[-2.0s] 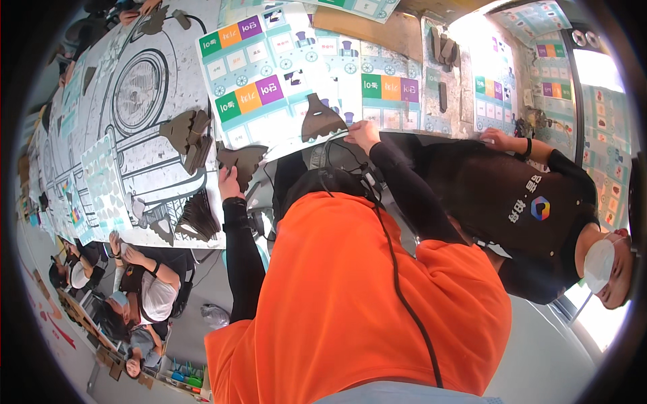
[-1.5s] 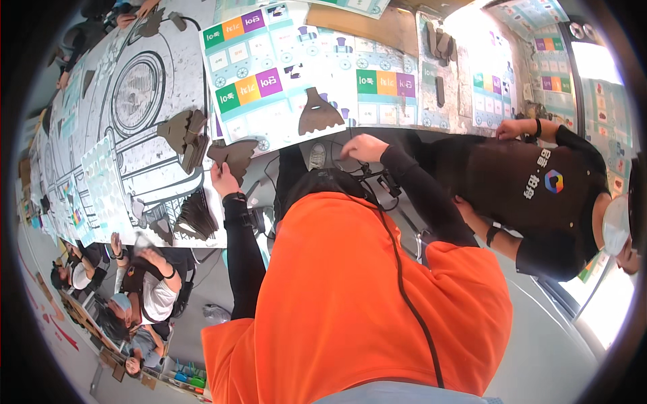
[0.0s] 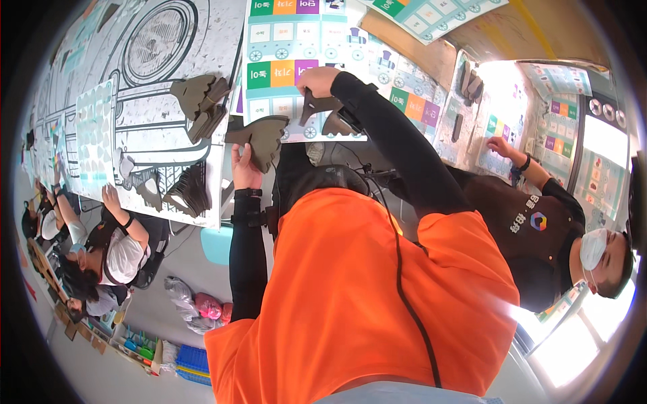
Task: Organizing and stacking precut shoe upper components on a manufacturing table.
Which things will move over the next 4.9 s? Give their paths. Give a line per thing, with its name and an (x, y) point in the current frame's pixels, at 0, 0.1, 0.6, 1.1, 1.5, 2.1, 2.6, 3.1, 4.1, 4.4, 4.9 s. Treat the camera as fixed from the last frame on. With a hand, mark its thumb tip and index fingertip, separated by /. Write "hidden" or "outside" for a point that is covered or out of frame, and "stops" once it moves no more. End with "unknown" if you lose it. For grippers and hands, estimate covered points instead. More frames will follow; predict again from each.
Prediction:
dark scalloped shoe upper piece: hidden hidden hidden (281, 127) (269, 136) (276, 127) (270, 115) (278, 105) stops
dark scalloped shoe upper piece: (261, 137) (258, 137) (273, 132) (273, 138) (256, 139) (268, 138) (248, 146) (288, 132) (308, 66) (306, 67) (296, 73)
left hand: (247, 147)/(241, 144) (245, 148)/(239, 145) (258, 133)/(255, 124) (258, 131)/(256, 124) (245, 133)/(241, 127) (254, 132)/(252, 125) (230, 143)/(228, 136) (268, 125)/(266, 122) (293, 58)/(291, 49) (290, 63)/(287, 55) (287, 66)/(283, 62)
right hand: (312, 90)/(306, 93) (309, 93)/(302, 96) (290, 100)/(285, 97) (281, 118)/(284, 118) (269, 123)/(262, 132) (278, 119)/(273, 123) (279, 104)/(280, 105) (298, 118)/(293, 128) (328, 62)/(314, 71) (327, 61)/(311, 66) (313, 66)/(313, 65)

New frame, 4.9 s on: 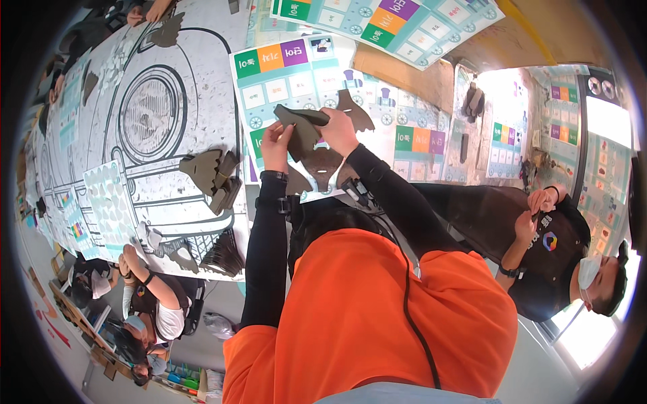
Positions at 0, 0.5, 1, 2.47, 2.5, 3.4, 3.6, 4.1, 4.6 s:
dark scalloped shoe upper piece: (299, 136) (270, 140) (273, 137) (277, 122) (279, 121) (338, 62) stops
dark scalloped shoe upper piece: hidden hidden hidden hidden hidden (201, 166) (197, 172) (278, 89) (296, 66)
left hand: (288, 129)/(283, 124) (256, 141)/(252, 132) (259, 134)/(252, 127) (256, 127)/(257, 127) (260, 125)/(261, 125) (209, 185)/(198, 192) (197, 195)/(193, 196) (264, 76)/(271, 75) (292, 48)/(299, 46)
right hand: (314, 128)/(313, 126) (308, 100)/(304, 92) (282, 123)/(278, 134) (301, 112)/(298, 116) (303, 111)/(300, 115) (342, 72)/(342, 70) (360, 91)/(362, 87) (402, 141)/(398, 138) (417, 164)/(414, 161)

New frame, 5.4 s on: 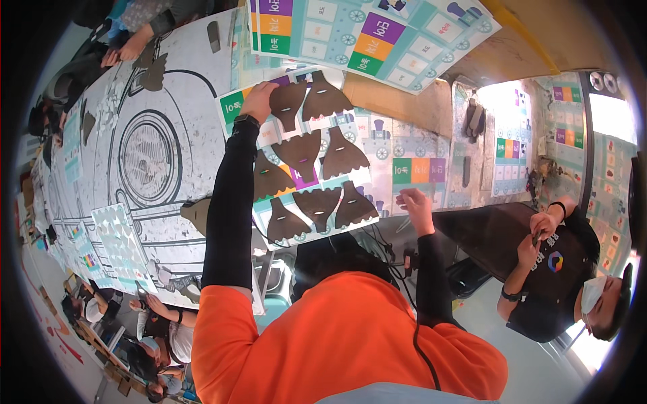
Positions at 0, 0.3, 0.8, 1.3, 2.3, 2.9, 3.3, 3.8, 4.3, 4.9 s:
printed train-pattern backing sheet: (298, 157) (298, 157) (298, 157) (298, 157) (298, 157) (298, 157) (298, 157) (296, 161) (305, 176) (311, 210)
dark scalloped shoe upper piece: (354, 207) (354, 207) (354, 207) (354, 207) (354, 207) (354, 207) (354, 207) (351, 208) (362, 220) (368, 240)
dark scalloped shoe upper piece: (317, 205) (317, 205) (317, 205) (317, 205) (317, 205) (317, 205) (317, 205) (317, 205) (327, 221) (335, 246)
dark scalloped shoe upper piece: (285, 222) (285, 222) (285, 222) (285, 222) (285, 222) (285, 222) (285, 222) (282, 226) (293, 242) (307, 269)
dark scalloped shoe upper piece: (343, 156) (343, 156) (343, 156) (343, 156) (343, 156) (343, 156) (343, 156) (339, 158) (349, 173) (351, 201)
dark scalloped shoe upper piece: (299, 153) (299, 153) (299, 153) (299, 153) (299, 153) (299, 153) (299, 153) (300, 158) (309, 178) (314, 213)
dark scalloped shoe upper piece: (269, 177) (269, 177) (269, 177) (269, 177) (269, 177) (269, 177) (269, 177) (264, 181) (273, 199) (284, 239)
dark scalloped shoe upper piece: (325, 98) (325, 98) (325, 98) (325, 98) (325, 98) (325, 98) (325, 98) (319, 102) (325, 115) (322, 143)
dark scalloped shoe upper piece: (286, 102) (282, 104) (282, 104) (282, 104) (282, 104) (282, 104) (282, 104) (283, 107) (289, 126) (287, 166)
dark scalloped shoe upper piece: (197, 214) (197, 214) (200, 217) (202, 213) (211, 138) (252, 125) (251, 126) (250, 129) (257, 148) (258, 194)
left hand: (267, 97)/(276, 84) (242, 119)/(230, 107) (216, 226)/(202, 226) (216, 213)/(197, 210) (216, 156)/(210, 150) (245, 139)/(249, 143) (231, 248)/(235, 241) (255, 291)/(257, 283) (255, 292)/(258, 284) (264, 297)/(265, 289)
right hand: (406, 197)/(402, 194) (402, 208)/(401, 206) (401, 213)/(398, 214) (425, 211)/(422, 211) (384, 219)/(381, 221) (374, 227)/(376, 227) (353, 241)/(349, 235) (325, 222)/(322, 220) (338, 234)/(337, 228) (350, 255)/(349, 250)

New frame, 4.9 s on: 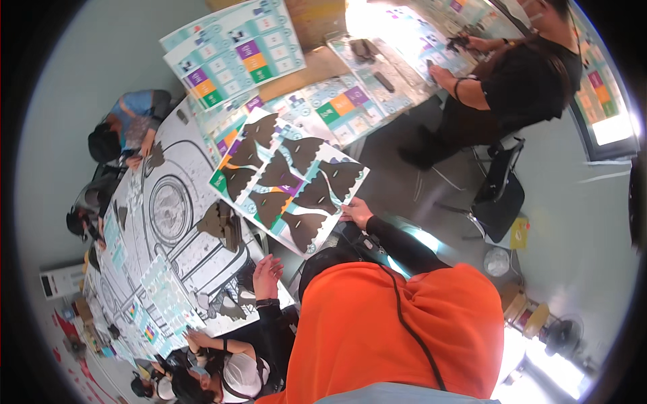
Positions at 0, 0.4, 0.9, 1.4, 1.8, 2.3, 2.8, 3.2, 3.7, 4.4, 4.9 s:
printed train-pattern backing sheet: (282, 179) (321, 136) (365, 94) (371, 85) (380, 82) (374, 70) (371, 69) (355, 80) stops
dark scalloped shoe upper piece: (341, 179) (384, 154) (415, 122) (421, 106) (429, 110) (417, 94) (414, 95) (404, 101) stops
dark scalloped shoe upper piece: (314, 196) (355, 163) (388, 123) (396, 110) (403, 112) (392, 95) (389, 96) (381, 102) stops
dark scalloped shoe upper piece: (302, 228) (333, 192) (362, 144) (376, 132) (383, 134) (372, 116) (369, 117) (362, 118) stops
dark scalloped shoe upper piece: (302, 153) (353, 116) (394, 83) (397, 73) (406, 73) (396, 59) (392, 60) (376, 70) stops
dark scalloped shoe upper piece: (277, 173) (319, 128) (363, 86) (369, 77) (379, 76) (371, 63) (368, 63) (354, 76) stops
dark scalloped shoe upper piece: (268, 206) (302, 159) (342, 108) (353, 99) (361, 99) (353, 84) (351, 84) (339, 92) stops
dark scalloped shoe upper piece: (262, 129) (313, 81) (367, 50) (367, 44) (381, 42) (372, 31) (370, 31) (349, 43) stops
dark scalloped shoe upper piece: (246, 153) (289, 98) (343, 58) (346, 53) (358, 51) (351, 41) (349, 40) (331, 51) stops
dark scalloped shoe upper piece: (237, 180) (272, 123) (323, 75) (331, 69) (342, 66) (336, 54) (332, 54) (316, 64) stops
left hand: (268, 262)/(270, 257) (274, 248)/(277, 242) (285, 223)/(288, 219) (290, 218)/(292, 215) (293, 206)/(295, 203) (295, 198)/(298, 196) (293, 201)/(296, 198) (283, 219)/(285, 219) (264, 258)/(266, 255) (272, 227)/(275, 224) (280, 248)/(282, 244)
right hand: (342, 206)/(340, 204) (374, 182)/(372, 181) (398, 150)/(398, 147) (408, 136)/(408, 134) (414, 143)/(414, 143) (402, 128)/(402, 127) (401, 131)/(400, 133) (412, 196)/(412, 199) (379, 183)/(381, 185) (358, 149)/(353, 143) (354, 180)/(351, 180)

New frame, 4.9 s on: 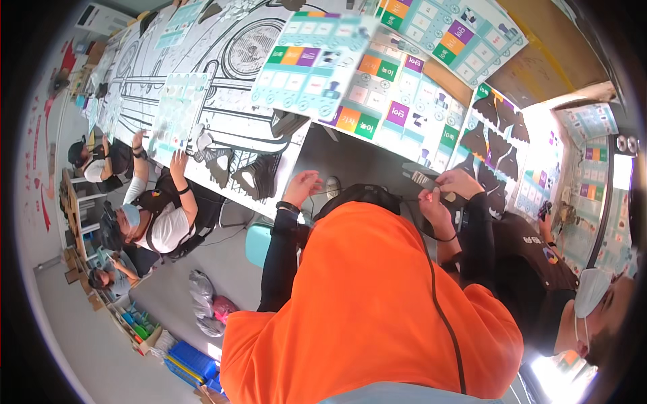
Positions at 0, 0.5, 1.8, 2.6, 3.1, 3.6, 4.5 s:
small dark oblong strip: (422, 180) (457, 155) (271, 21) (260, 25) stops
printed train-pattern sheet with pen mark: (311, 66) (311, 66) (172, 135) outside (444, 15) (449, 19) (443, 14)
left hand: (315, 175)/(318, 173) (323, 114)/(331, 115) (201, 250)/(188, 243) (277, 68)/(271, 56) (273, 113)/(274, 107) (278, 117)/(279, 111) (282, 130)/(282, 128)
right hand: (419, 201)/(416, 197) (463, 175)/(464, 168) (267, 27)/(275, 37) (461, 45)/(460, 42) (476, 56)/(481, 55) (477, 64)/(481, 68) (412, 46)/(411, 45)

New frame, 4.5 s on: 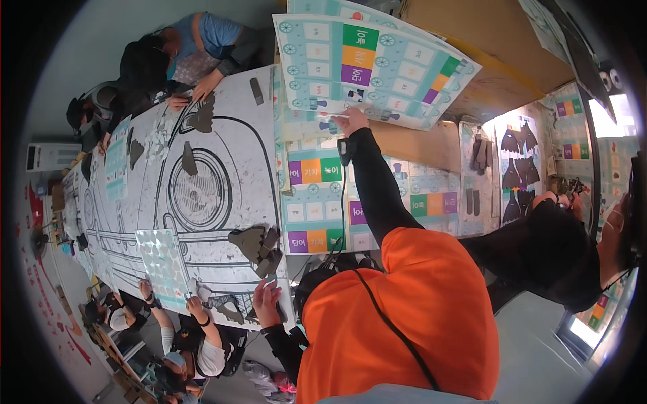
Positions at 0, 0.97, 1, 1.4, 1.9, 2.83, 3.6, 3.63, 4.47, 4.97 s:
left hand: (267, 284)/(265, 277) (282, 311)/(283, 308) (281, 313)/(283, 311) (290, 319)/(287, 320) (302, 303)/(295, 303) (288, 295)/(280, 291) (271, 291)/(266, 290) (273, 292)/(268, 292) (270, 312)/(267, 308) (302, 305)/(293, 305)
right hand: (356, 109)/(353, 107) (399, 264)/(402, 262) (403, 265)/(406, 264) (415, 296)/(416, 300) (418, 270)/(418, 269) (411, 268)/(410, 273) (416, 281)/(413, 286) (416, 280)/(413, 284) (417, 263)/(420, 264) (423, 266)/(427, 264)

